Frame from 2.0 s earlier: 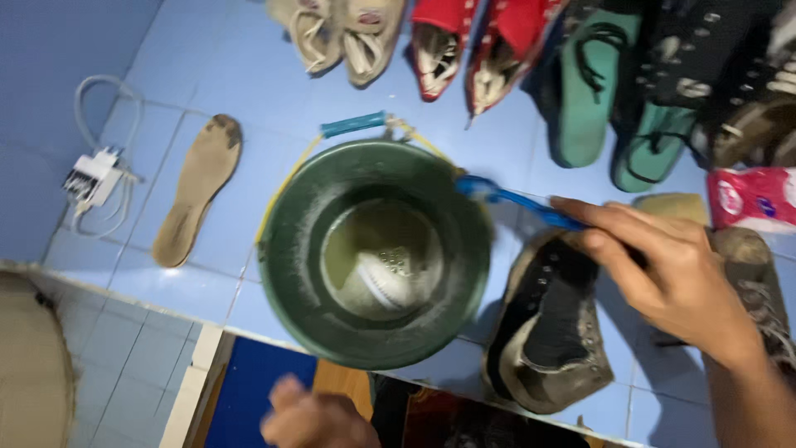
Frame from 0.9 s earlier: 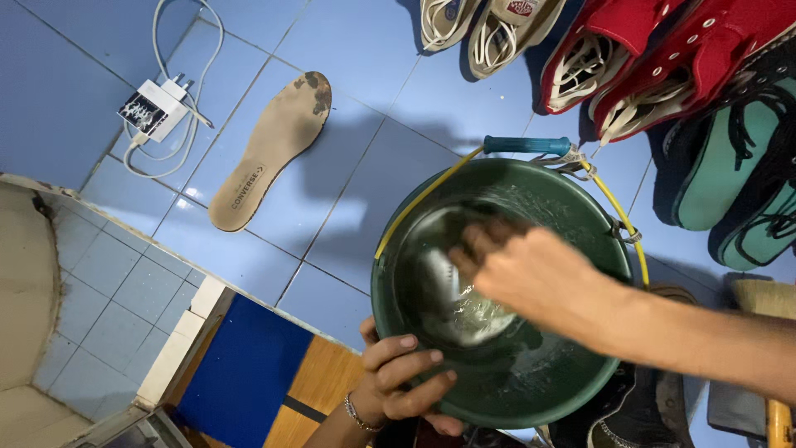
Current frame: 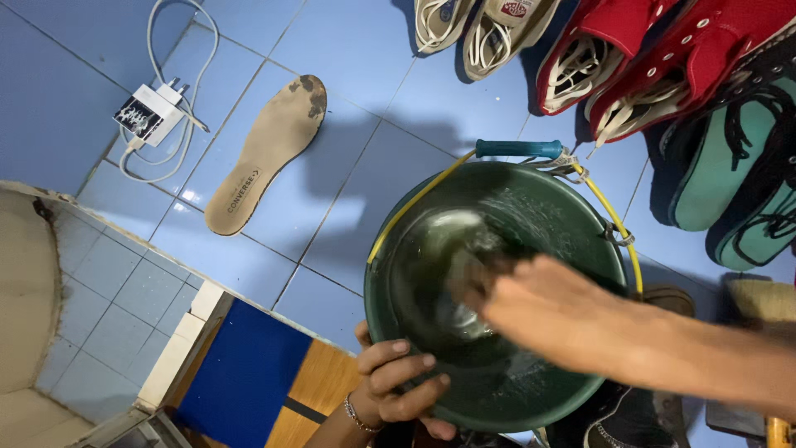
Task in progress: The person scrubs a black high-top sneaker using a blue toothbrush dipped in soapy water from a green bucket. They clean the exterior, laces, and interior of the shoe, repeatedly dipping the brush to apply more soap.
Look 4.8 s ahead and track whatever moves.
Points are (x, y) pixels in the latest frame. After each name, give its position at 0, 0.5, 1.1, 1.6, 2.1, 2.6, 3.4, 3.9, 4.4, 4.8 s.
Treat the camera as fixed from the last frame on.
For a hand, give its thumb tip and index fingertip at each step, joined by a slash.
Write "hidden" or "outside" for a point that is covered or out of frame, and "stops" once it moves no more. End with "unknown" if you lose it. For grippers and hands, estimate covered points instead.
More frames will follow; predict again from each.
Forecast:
blue toothbrush: hidden (502, 293) (555, 318) (693, 382) outside (707, 435) (625, 396) (610, 424) (631, 401) (607, 411)
green bucket with yellow handle: (495, 296) (495, 293) (497, 300) (479, 285) stops
black high-top sneaker without laces: (634, 398) (634, 398) (634, 398) (634, 398) (661, 395) (618, 381) (630, 383) (603, 375) (587, 367) (572, 365)
left hand: (440, 444)/(445, 388) (438, 444)/(442, 385) outside outside outside (679, 415)/(671, 393) (675, 392)/(691, 376) (630, 384)/(633, 367) (621, 392)/(577, 378) (604, 405)/(579, 366)
right hand: (525, 312)/(491, 310) (563, 330)/(536, 309) (605, 350)/(590, 323) outside (739, 438)/(774, 445) outside outside outside outside outside

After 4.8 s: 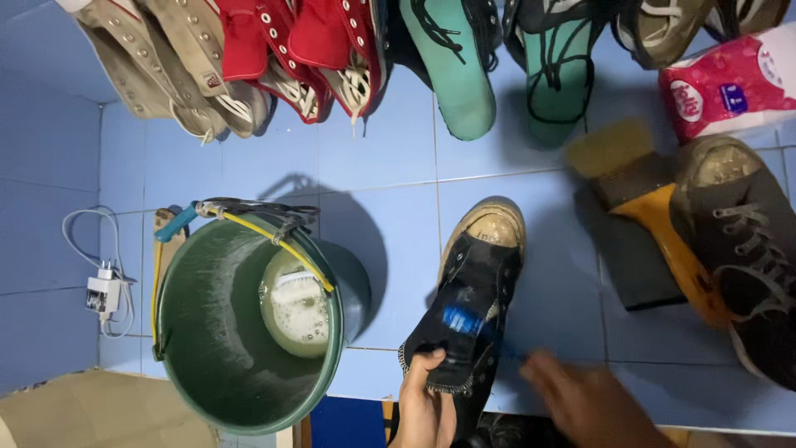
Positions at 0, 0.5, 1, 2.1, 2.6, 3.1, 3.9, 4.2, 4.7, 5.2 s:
blue toothbrush: (500, 345) (506, 319) (513, 306) (504, 314) (498, 332) (506, 320) (516, 327) (513, 344) (526, 294) (520, 284)
left hand: (437, 355)/(441, 320) (439, 360)/(446, 324) (435, 361)/(442, 347) (434, 359)/(432, 328) (428, 358)/(435, 336) (434, 359)/(420, 297) (434, 355)/(421, 297) (436, 353)/(424, 296) (445, 365)/(421, 299) (466, 382)/(458, 350)
right hand: (531, 379)/(533, 376) (534, 364)/(542, 360) (536, 366)/(541, 367) (538, 354)/(547, 354) (529, 378)/(534, 370) (536, 368)/(545, 360) (545, 383)/(558, 380) (542, 389)/(558, 391) (558, 345)/(557, 344) (502, 348)/(514, 336)

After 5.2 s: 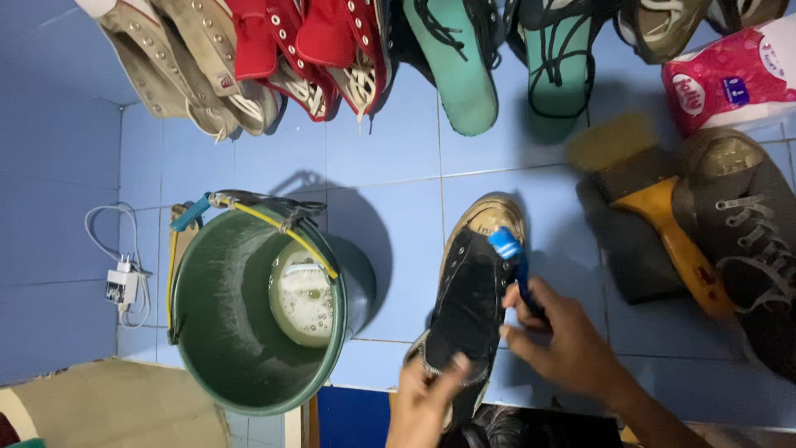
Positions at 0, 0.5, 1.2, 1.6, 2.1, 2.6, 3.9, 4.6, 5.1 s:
blue toothbrush: (522, 274) (512, 310) (489, 329) (530, 307) (509, 312) (512, 311) (497, 315) (505, 312) (498, 292)
left hand: (467, 367)/(461, 338) (432, 328)/(451, 328) (461, 359)/(460, 326) (453, 345)/(462, 360) (430, 328)/(470, 313) (430, 331)/(470, 318) (424, 329)/(466, 324) (418, 342)/(458, 333) (399, 333)/(458, 306)
right hand: (504, 336)/(515, 325) (497, 319)/(500, 316) (482, 335)/(473, 322) (555, 333)/(537, 317) (520, 297)/(561, 298) (523, 307)/(562, 310) (513, 295)/(544, 291) (524, 303)/(550, 300) (519, 277)/(555, 291)

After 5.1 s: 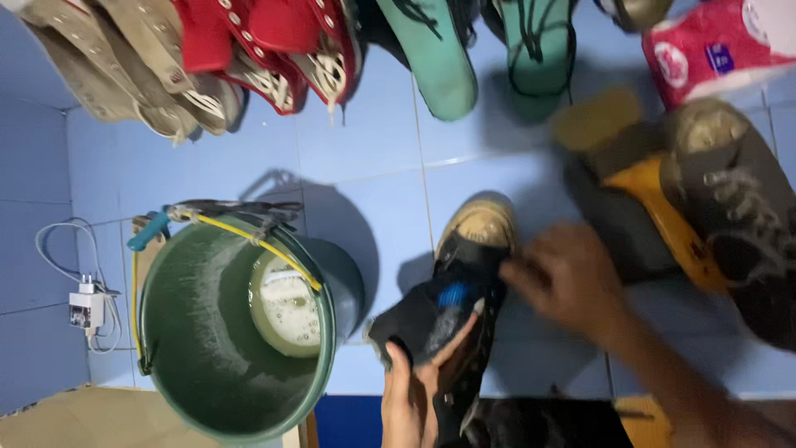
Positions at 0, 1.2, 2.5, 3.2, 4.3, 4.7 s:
blue toothbrush: (488, 283) (515, 254) (491, 269) (484, 279) (489, 254) (485, 258)
black high-top sneaker without laces: (458, 311) (473, 295) (460, 291) stops
left hand: (388, 340)/(448, 303) (456, 322)/(470, 300) (437, 335)/(469, 301) stops
right hand: (508, 266)/(545, 276) (546, 285)/(545, 299) (507, 237)/(531, 255) (508, 229)/(521, 240) (508, 211)/(528, 229) (505, 216)/(524, 236)

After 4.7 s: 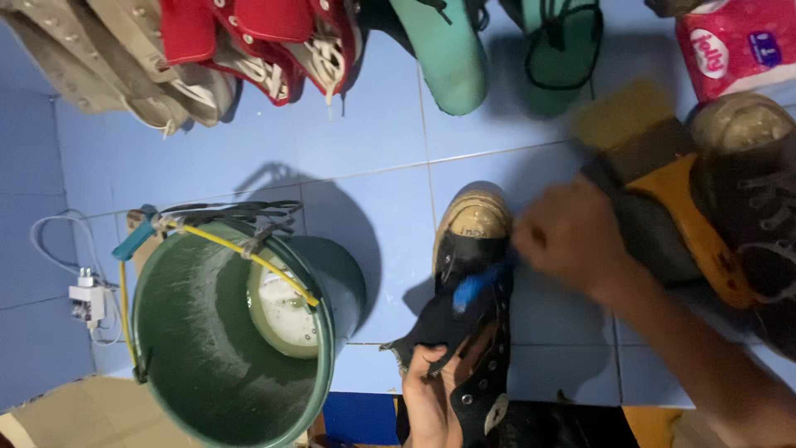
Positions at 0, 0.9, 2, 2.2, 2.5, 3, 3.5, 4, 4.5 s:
blue toothbrush: (496, 271) (492, 280) (504, 291) (505, 290) (496, 292) (488, 273) (557, 246) (387, 231) hidden
black high-top sneaker without laces: (465, 311) (464, 314) (465, 312) (465, 314) (461, 316) (462, 313) (462, 325) (466, 347) (466, 347)
left hand: (441, 353)/(473, 314) (442, 350)/(477, 312) (437, 345)/(481, 323) (439, 345)/(484, 316) (436, 347)/(479, 319) (435, 347)/(482, 319) (406, 353)/(478, 329) outside/(365, 424) outside/(206, 422)
right hand: (520, 227)/(539, 249) (513, 244)/(519, 255) (536, 235)/(549, 253) (536, 236)/(552, 254) (517, 244)/(535, 263) (515, 240)/(533, 265) (594, 217)/(600, 243) (440, 283)/(409, 244) (279, 287)/(250, 290)

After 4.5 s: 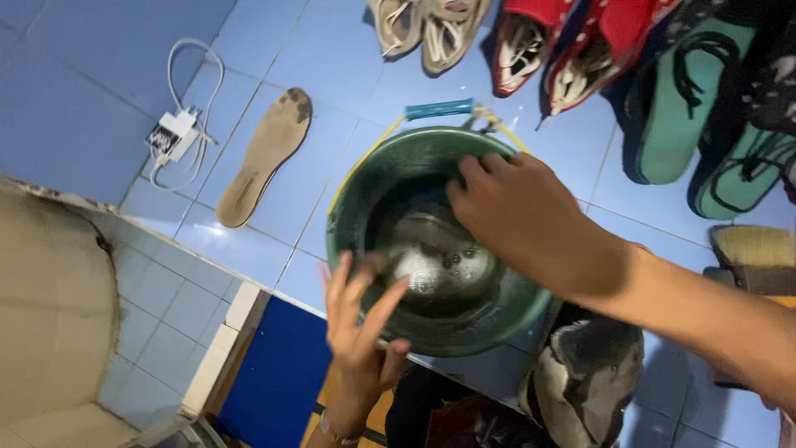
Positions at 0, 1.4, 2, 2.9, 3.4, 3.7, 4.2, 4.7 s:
blue toothbrush: hidden hidden (527, 240) (676, 335) (665, 361) (652, 333) (633, 369) (655, 361)
black high-top sneaker without laces: (585, 367) (585, 367) (585, 367) (603, 345) (591, 346) (585, 345) (610, 343) (612, 344)
left hand: (404, 353)/(399, 296) (399, 335)/(360, 295) (579, 429)/(554, 401) (617, 339)/(608, 334) (596, 340)/(588, 336) (587, 341)/(580, 333) (614, 336)/(617, 351) (620, 339)/(617, 357)
right hand: (500, 220)/(474, 209) (508, 222)/(503, 242) (574, 264)/(565, 248) (708, 349)/(694, 350) (686, 335)/(718, 338) (662, 337)/(694, 327) (661, 348)/(692, 341) (675, 360)/(708, 358)

